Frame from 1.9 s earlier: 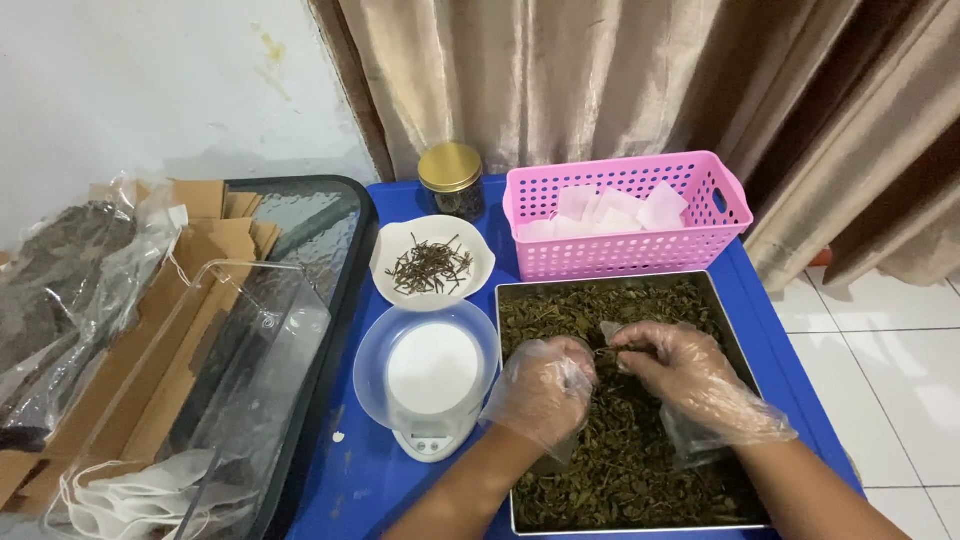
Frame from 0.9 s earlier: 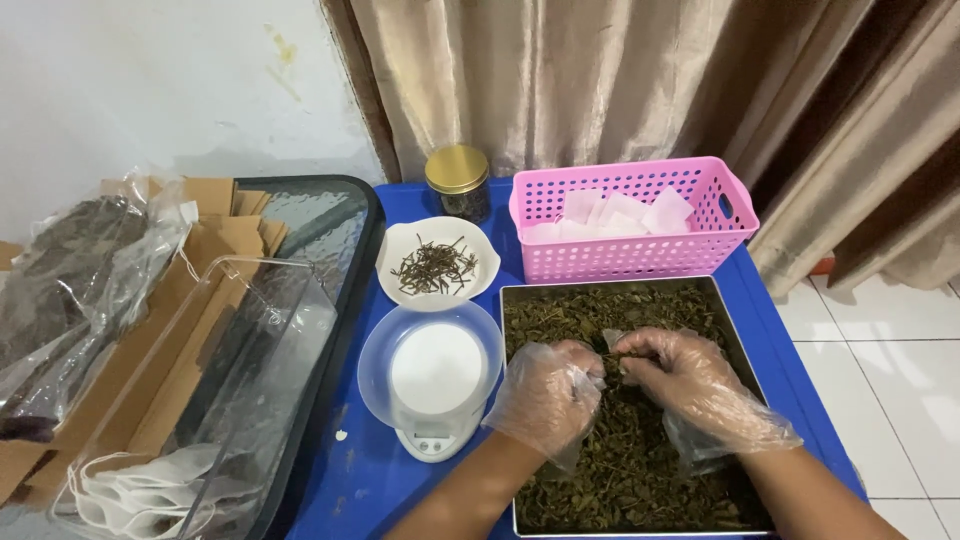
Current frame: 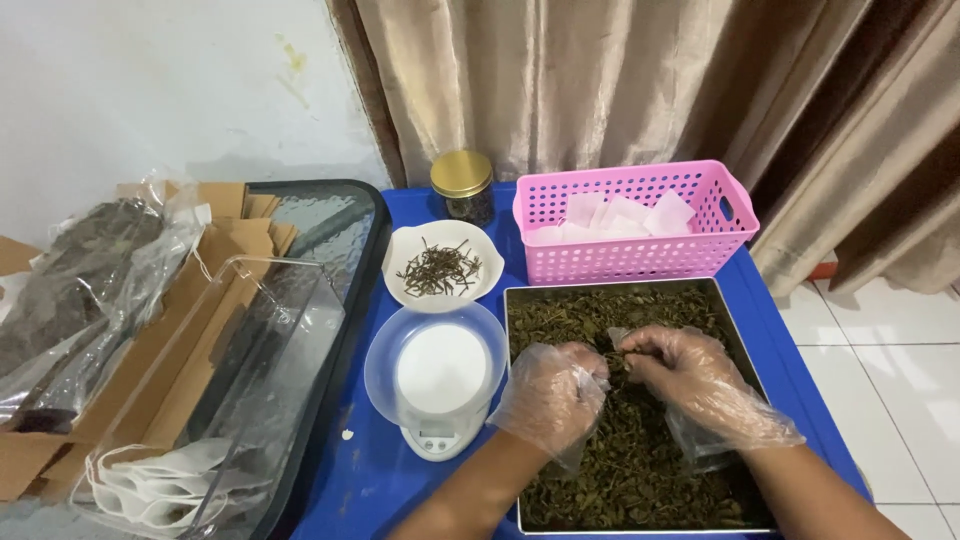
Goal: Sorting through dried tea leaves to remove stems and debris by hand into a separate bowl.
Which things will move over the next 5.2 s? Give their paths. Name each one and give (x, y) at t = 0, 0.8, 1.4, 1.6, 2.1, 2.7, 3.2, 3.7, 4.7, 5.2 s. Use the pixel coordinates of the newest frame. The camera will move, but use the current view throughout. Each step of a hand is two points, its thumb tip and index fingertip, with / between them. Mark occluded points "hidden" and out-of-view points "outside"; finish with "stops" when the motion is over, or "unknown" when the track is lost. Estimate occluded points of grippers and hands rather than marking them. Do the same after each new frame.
dried tea stem sprig: (615, 360) (617, 357) (615, 361) (613, 358) (614, 359) (612, 375) (605, 353) (608, 351) (630, 343) (536, 293)
left hand: (592, 381)/(610, 383) (592, 377)/(612, 377) (630, 379)/(617, 347) (618, 380)/(623, 364) (611, 369)/(611, 351) (622, 379)/(609, 348) (594, 359)/(584, 331) (602, 353)/(592, 334) (620, 389)/(601, 357) (610, 438)/(595, 402)
right hand: (630, 359)/(618, 351) (632, 357)/(620, 350) (627, 366)/(616, 355) (622, 367)/(615, 361) (640, 345)/(620, 345) (615, 389)/(597, 351) (637, 367)/(623, 343) (638, 354)/(615, 348) (640, 346)/(639, 339) (543, 291)/(531, 286)

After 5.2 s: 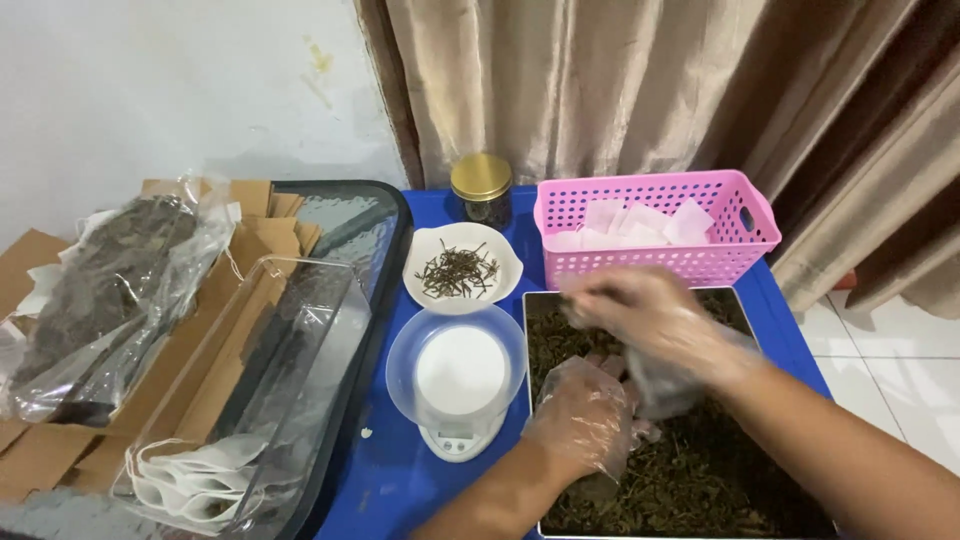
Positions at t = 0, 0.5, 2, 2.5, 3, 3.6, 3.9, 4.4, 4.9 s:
dried tea stem sprig: (570, 305) (462, 216) (481, 272) hidden hidden hidden hidden hidden hidden
left hand: (636, 449)/(620, 412) (603, 484)/(625, 408) (622, 350)/(623, 345) (633, 459)/(665, 400) (655, 386)/(636, 328) (620, 378)/(631, 359) (612, 377)/(633, 356) (632, 425)/(643, 359) (653, 441)/(626, 375)
right hand: (578, 303)/(564, 297) (471, 227)/(451, 208) (667, 453)/(640, 379) (658, 353)/(672, 314) (643, 375)/(627, 362) (663, 368)/(640, 349) (684, 331)/(653, 321) (690, 352)/(671, 313) (689, 406)/(656, 364)

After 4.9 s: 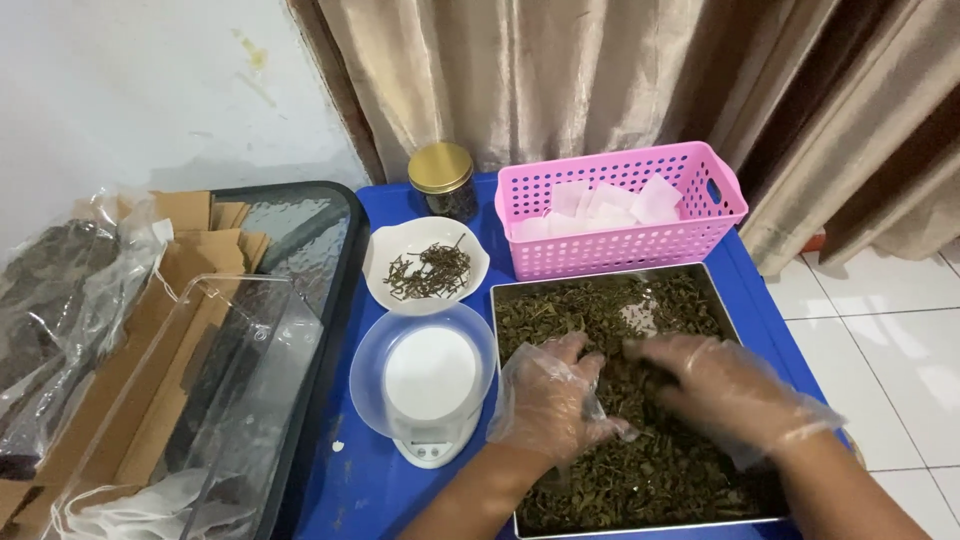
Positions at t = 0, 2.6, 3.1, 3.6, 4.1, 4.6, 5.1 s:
dried tea stem sprig: hidden hidden hidden hidden (623, 321) (606, 353) (597, 352)
left hand: (623, 431)/(594, 364) (590, 390)/(602, 401) (559, 402)/(604, 372) (556, 503)/(630, 414) (624, 384)/(608, 343) (595, 367)/(598, 342) (588, 356)/(589, 334)
right hand: (655, 394)/(621, 352) (679, 310)/(713, 339) (662, 347)/(644, 312) (598, 356)/(572, 316) (626, 334)/(618, 321) (624, 367)/(613, 339) (640, 345)/(631, 338)

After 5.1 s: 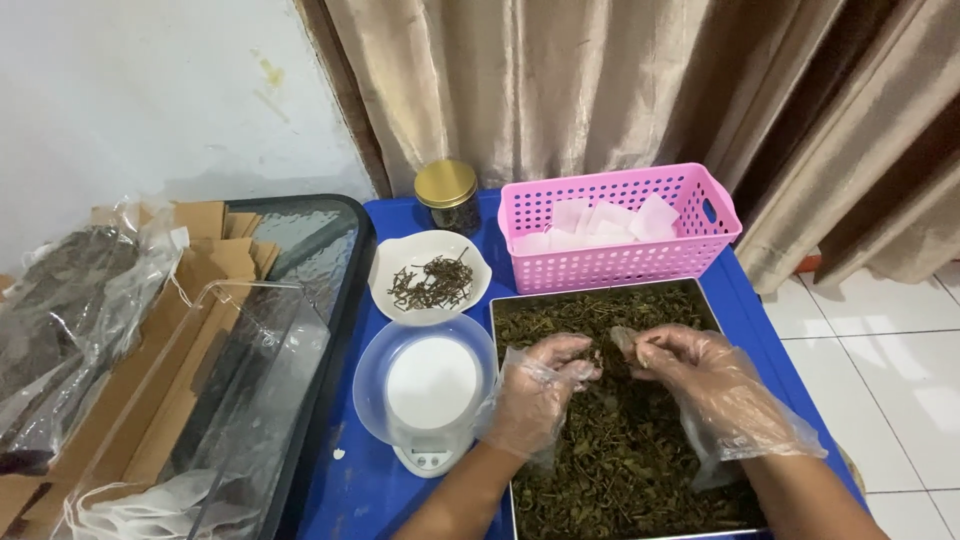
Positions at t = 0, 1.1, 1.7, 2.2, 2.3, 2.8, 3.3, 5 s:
dried tea stem sprig: (595, 360) (596, 365) (604, 356) (599, 368) (599, 368) (597, 374) (586, 340) hidden
left hand: (587, 364)/(589, 343) (599, 375)/(603, 346) (595, 362)/(599, 336) (610, 381)/(608, 362) (611, 382)/(605, 361) (598, 374)/(597, 372) (625, 421)/(599, 401) (540, 394)/(562, 398)
right hand: (637, 353)/(629, 347) (604, 391)/(606, 373) (615, 376)/(609, 364) (618, 377)/(613, 363) (620, 371)/(615, 358) (606, 382)/(602, 366) (594, 341)/(582, 332) (608, 312)/(601, 304)

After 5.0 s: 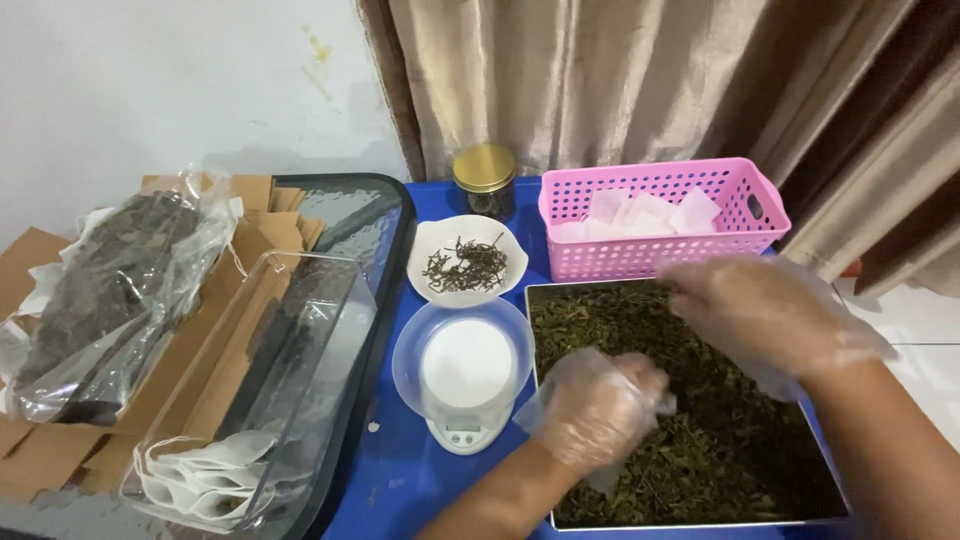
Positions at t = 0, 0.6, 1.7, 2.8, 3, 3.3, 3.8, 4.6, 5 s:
clump of dried tea leaves: hidden hidden hidden hidden (652, 314) (646, 350) (657, 361) hidden hidden
left hand: (586, 377)/(608, 383) (599, 334)/(612, 337) (603, 472)/(647, 405) (612, 498)/(629, 425) (642, 381)/(652, 355) (658, 378)/(651, 338) (642, 358)/(642, 345) (629, 358)/(643, 339) (604, 472)/(639, 406)
right hand: (671, 297)/(659, 290) (656, 435)/(624, 376) (691, 352)/(654, 322) (679, 329)/(634, 316) (656, 330)/(645, 324) (657, 372)/(641, 339) (680, 349)/(663, 334) (671, 440)/(639, 396) (711, 351)/(695, 336)

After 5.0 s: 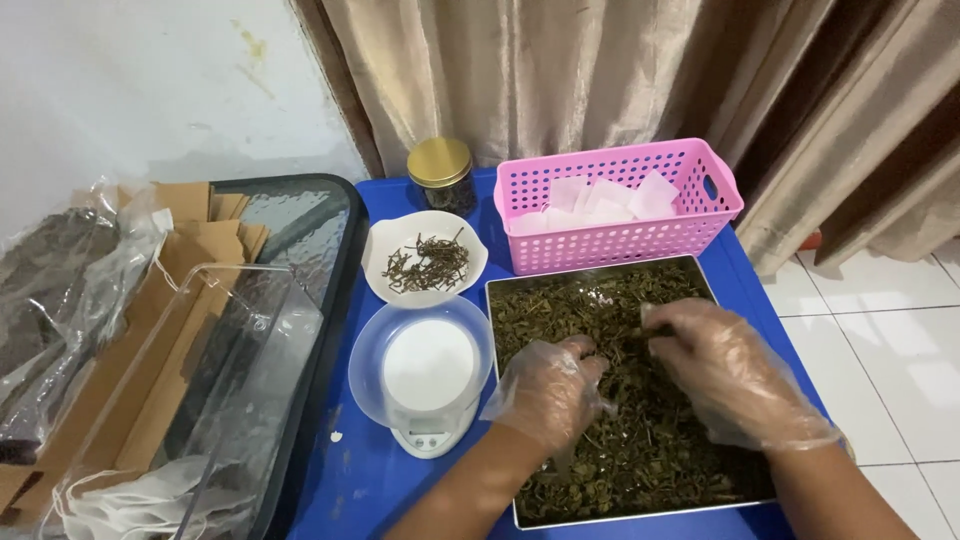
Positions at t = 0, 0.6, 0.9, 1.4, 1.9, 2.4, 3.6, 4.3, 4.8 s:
left hand: (560, 472)/(595, 400) (595, 389)/(596, 389) (586, 388)/(585, 401) (584, 383)/(606, 357) (607, 422)/(629, 383) (619, 421)/(618, 399) (604, 357)/(596, 339) (617, 363)/(607, 346) (599, 346)/(597, 331)
right hand: (659, 342)/(644, 327) (674, 323)/(656, 306) (674, 320)/(661, 304) (670, 338)/(638, 318) (663, 357)/(626, 321) (643, 362)/(612, 347) (626, 361)/(611, 331) (625, 350)/(605, 332) (613, 373)/(598, 329)

